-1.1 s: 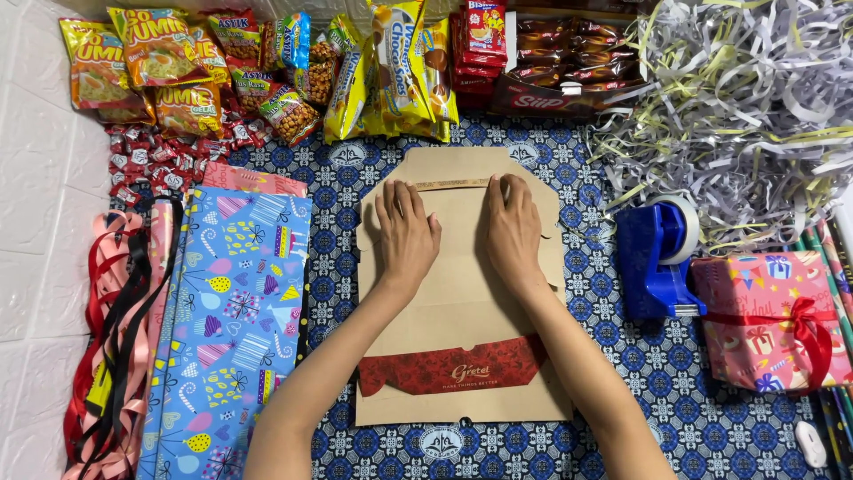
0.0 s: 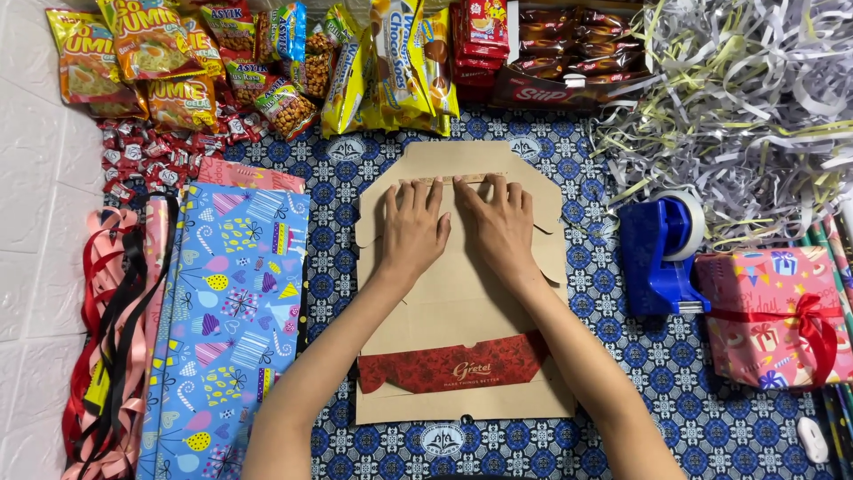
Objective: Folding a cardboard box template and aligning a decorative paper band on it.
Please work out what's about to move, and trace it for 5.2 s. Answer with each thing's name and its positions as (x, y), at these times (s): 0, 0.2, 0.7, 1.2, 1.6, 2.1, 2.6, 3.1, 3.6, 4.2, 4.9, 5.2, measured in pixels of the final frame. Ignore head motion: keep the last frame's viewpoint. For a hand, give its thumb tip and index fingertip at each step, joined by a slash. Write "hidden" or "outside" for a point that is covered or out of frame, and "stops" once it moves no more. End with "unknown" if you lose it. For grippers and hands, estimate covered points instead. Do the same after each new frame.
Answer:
brown cardboard box template with red printed flap: (460, 280) (461, 280) (461, 279) (460, 279) (462, 279) (460, 279) (461, 279) (460, 278) (459, 278) (462, 268) (462, 262) (462, 271)
left hand: (449, 216)/(438, 182) (448, 216)/(438, 183) (448, 216)/(439, 181) (447, 215)/(439, 182) (448, 216)/(427, 183) (448, 215)/(428, 183) (443, 215)/(427, 182) (439, 216)/(426, 183) (436, 217)/(427, 182) (407, 232)/(423, 209) (477, 349)/(481, 321) (458, 351)/(483, 355)
right hand: (466, 203)/(460, 183) (464, 205)/(461, 183) (463, 207)/(456, 184) (461, 206)/(452, 182) (459, 206)/(459, 182) (476, 204)/(468, 181) (495, 203)/(484, 178) (501, 204)/(491, 178) (474, 200)/(474, 178) (497, 161)/(495, 158) (536, 347)/(526, 316) (551, 358)/(551, 327)

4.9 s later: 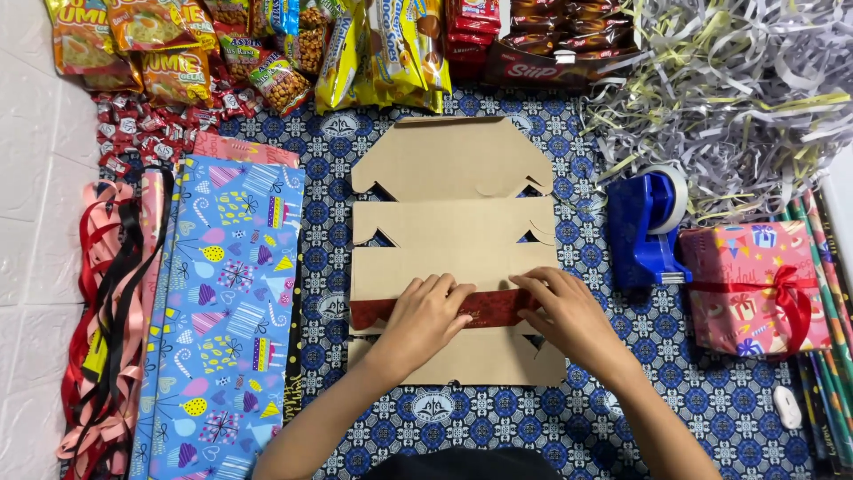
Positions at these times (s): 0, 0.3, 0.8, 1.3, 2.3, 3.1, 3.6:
left hand: (467, 317)/(471, 290) (448, 318)/(472, 320) (463, 324)/(475, 341) (459, 341)/(489, 334) (468, 341)/(489, 343) (503, 345)/(504, 308) (507, 343)/(515, 304)
right hand: (523, 315)/(515, 286) (537, 324)/(538, 294) (561, 330)/(563, 325) (566, 332)/(565, 301) (570, 340)/(568, 301) (549, 305)/(560, 273) (551, 320)/(556, 294)

